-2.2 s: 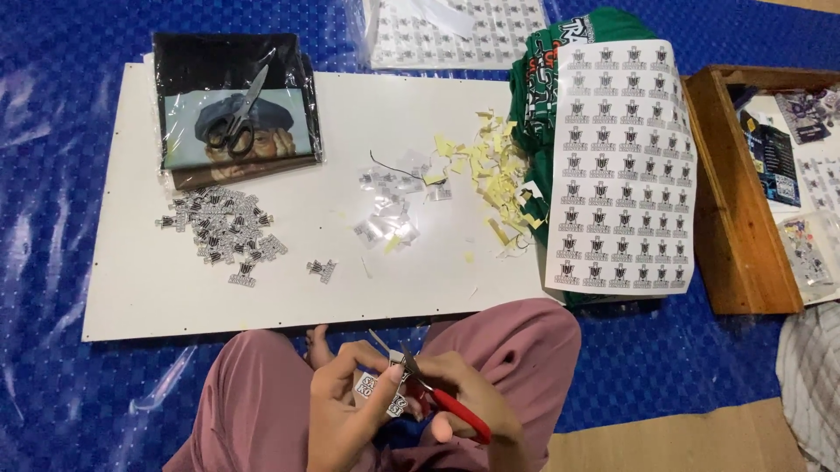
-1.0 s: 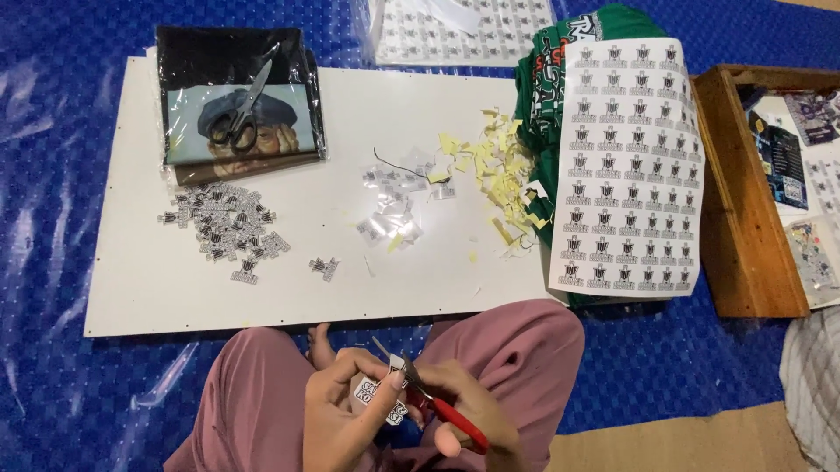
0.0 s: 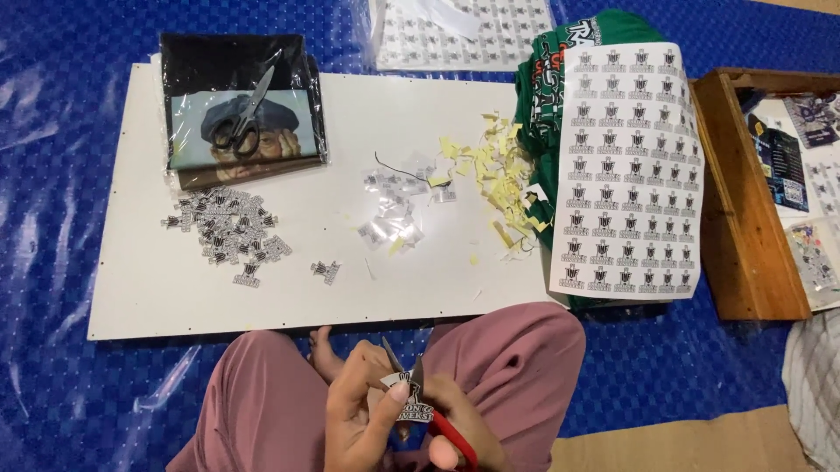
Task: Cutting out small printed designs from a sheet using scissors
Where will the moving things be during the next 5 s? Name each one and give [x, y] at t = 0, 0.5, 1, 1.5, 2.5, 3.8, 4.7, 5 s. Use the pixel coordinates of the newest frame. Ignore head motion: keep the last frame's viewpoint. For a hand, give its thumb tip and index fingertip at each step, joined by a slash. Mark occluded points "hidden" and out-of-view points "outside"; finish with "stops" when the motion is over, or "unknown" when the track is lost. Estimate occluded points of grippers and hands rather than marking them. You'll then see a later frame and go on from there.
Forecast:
red-handled scissors: [425, 408] [429, 415] [429, 412] [429, 411] [427, 403] [425, 405] [429, 405] [481, 334]
small printed logo sticker: [408, 399] [424, 402] [418, 401] [419, 400] [416, 391] [420, 392] [414, 388] [397, 368]
left hand: [405, 392]/[398, 402] [414, 397]/[412, 403] [409, 398]/[410, 403] [411, 397]/[407, 402] [408, 387]/[408, 396] [410, 386]/[411, 389] [408, 385]/[408, 377] [397, 364]/[391, 367]
right hand: [453, 455]/[395, 399] [443, 439]/[414, 396] [460, 460]/[406, 411] [448, 452]/[418, 392] [460, 450]/[410, 408] [409, 420]/[413, 413] [430, 443]/[418, 423] [457, 348]/[444, 313]

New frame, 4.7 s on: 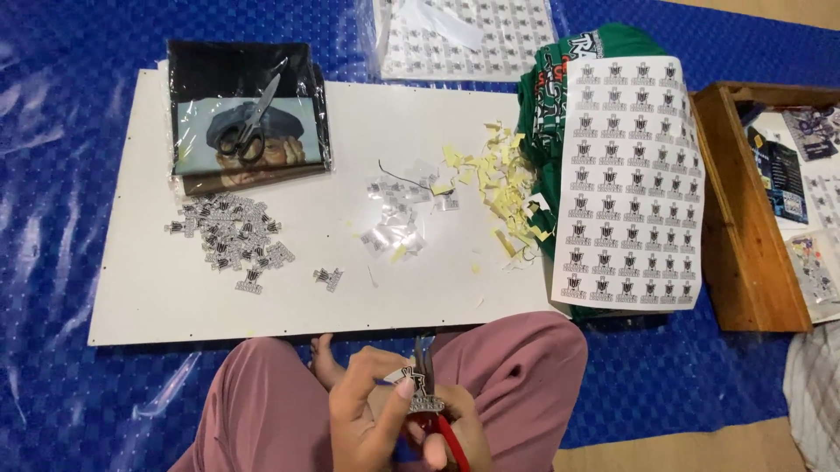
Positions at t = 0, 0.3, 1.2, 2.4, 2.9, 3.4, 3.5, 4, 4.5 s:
red-handled scissors: [430, 409] [483, 339] [412, 405] [419, 411] [419, 413] [422, 414] [423, 415] [420, 415] [425, 409]
small printed logo sticker: [416, 392] [399, 372] [384, 399] [401, 409] [402, 413] [404, 414] [404, 414] [393, 417] [379, 414]
left hand: [409, 389]/[409, 381] [399, 369]/[392, 371] [386, 383]/[377, 402] [399, 394]/[387, 412] [397, 399]/[385, 417] [402, 401]/[390, 421] [402, 401]/[390, 422] [396, 403]/[385, 419] [388, 404]/[380, 413]
right hand: [432, 448]/[418, 428] [459, 353]/[446, 317] [403, 441]/[391, 383] [398, 422]/[390, 401] [398, 417]/[393, 410] [398, 415]/[396, 413] [398, 418]/[393, 413] [411, 452]/[390, 412] [416, 448]/[401, 383]

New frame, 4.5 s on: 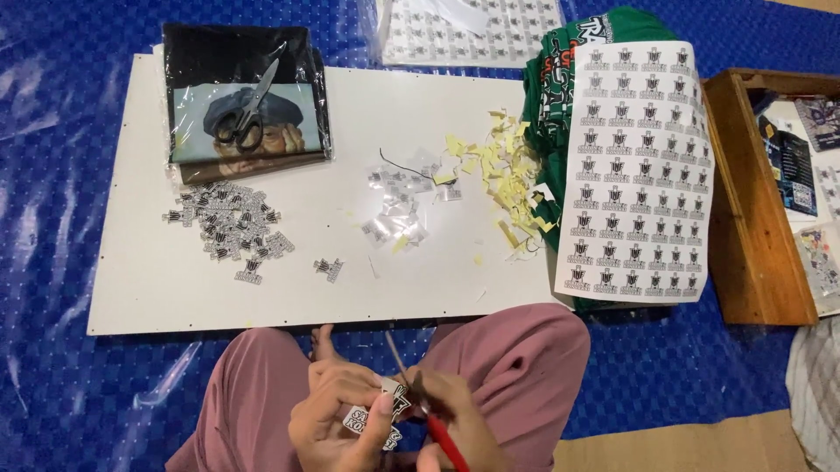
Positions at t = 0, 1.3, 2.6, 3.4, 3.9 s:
red-handled scissors: [427, 410] [426, 415] [459, 363] [438, 396] [423, 409]
small printed logo sticker: [381, 414] [384, 415] [391, 410] [380, 364] [384, 373]
left hand: [389, 404]/[381, 414] [394, 407]/[387, 415] [415, 402]/[406, 398] [391, 379]/[391, 376] [398, 387]/[397, 394]
right hand: [417, 451]/[403, 383] [407, 440]/[386, 394] [422, 386]/[427, 354] [432, 441]/[401, 388] [416, 448]/[400, 389]

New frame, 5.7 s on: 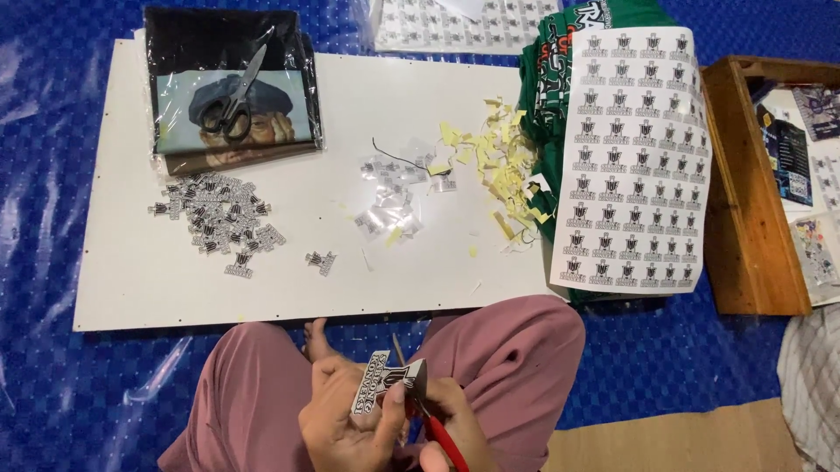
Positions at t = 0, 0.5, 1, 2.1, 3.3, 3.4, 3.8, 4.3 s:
red-handled scissors: [421, 408] [424, 408] [465, 371] [410, 397] [416, 400] stops
small printed logo sticker: [385, 379] [389, 402] [382, 392] [373, 340] [384, 358] stops
left hand: [398, 390]/[394, 401] [416, 400]/[408, 402] [406, 398]/[401, 387] [384, 361]/[383, 365] [396, 374]/[395, 369] stops
right hand: [429, 446]/[410, 385] [413, 427]/[399, 382] [455, 404]/[433, 357] [409, 450]/[376, 384] [421, 455]/[374, 377] [419, 455]/[372, 377] [421, 451]/[377, 378] [419, 446]/[387, 380]

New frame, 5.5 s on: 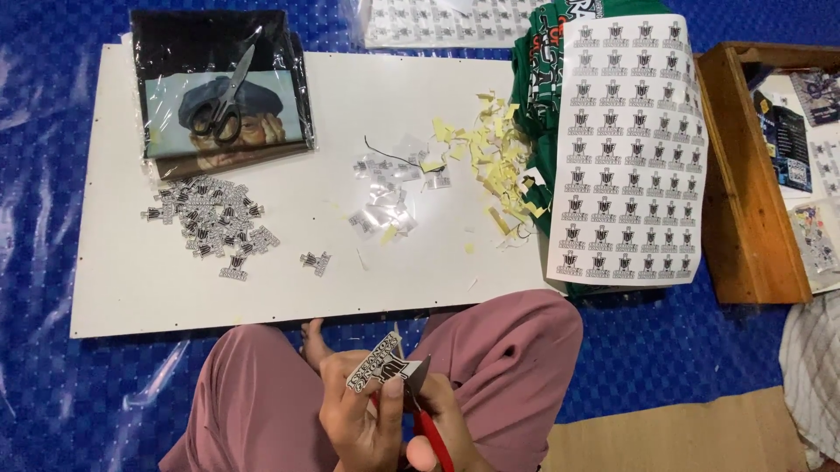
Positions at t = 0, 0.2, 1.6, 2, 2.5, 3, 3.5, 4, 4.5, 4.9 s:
red-handled scissors: [415, 403] [413, 404] [409, 376] stops
small printed logo sticker: [383, 364] [383, 365] [381, 325] [380, 322] [384, 323] [385, 323] [385, 323] [385, 326] stops
left hand: [397, 380]/[394, 377] [396, 379]/[393, 377] [385, 351]/[376, 355] [382, 350]/[371, 348] [388, 348]/[379, 350] [389, 349]/[381, 353] [389, 349]/[381, 350] [388, 351]/[381, 355] stops
right hand: [418, 446]/[381, 391] [417, 452]/[377, 392] [398, 404]/[392, 389] [405, 406]/[393, 389] [424, 413]/[379, 380] [414, 418]/[370, 364] [421, 413]/[370, 365] [420, 411]/[377, 380] [409, 411]/[394, 401] [393, 407]/[392, 398]

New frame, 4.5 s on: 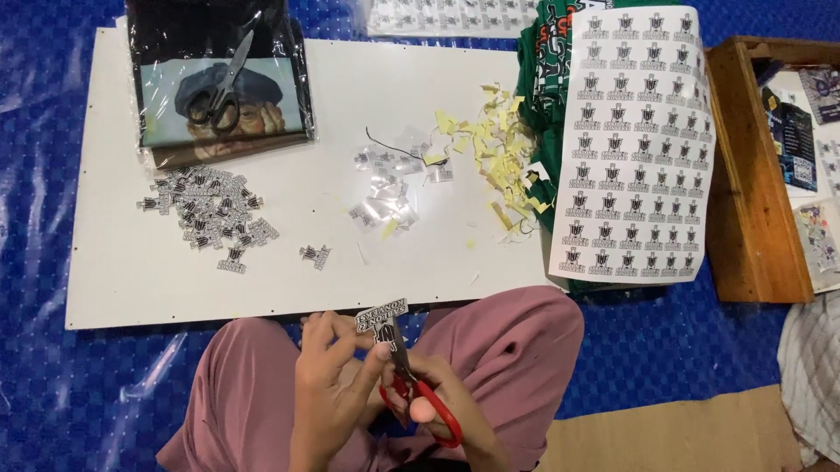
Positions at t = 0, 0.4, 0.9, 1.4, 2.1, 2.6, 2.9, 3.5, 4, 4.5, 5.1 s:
small printed logo sticker: [383, 324] [381, 323] [383, 325] [383, 328] [388, 336] [389, 336] [388, 336] [382, 366] stops
left hand: [387, 351]/[379, 352] [386, 351]/[378, 349] [386, 354]/[380, 352] [380, 346]/[380, 345] [385, 353]/[378, 356] [386, 355]/[377, 360] [388, 357]/[382, 358] [403, 372]/[398, 372] stops
right hand: [411, 409]/[395, 397] [396, 404]/[393, 394] [394, 403]/[392, 395] [408, 405]/[399, 390] [399, 391]/[380, 388] [399, 385]/[378, 384] [396, 377]/[367, 368] [420, 398]/[394, 393] [453, 422]/[392, 396] [396, 394]/[399, 401] [420, 415]/[393, 399]

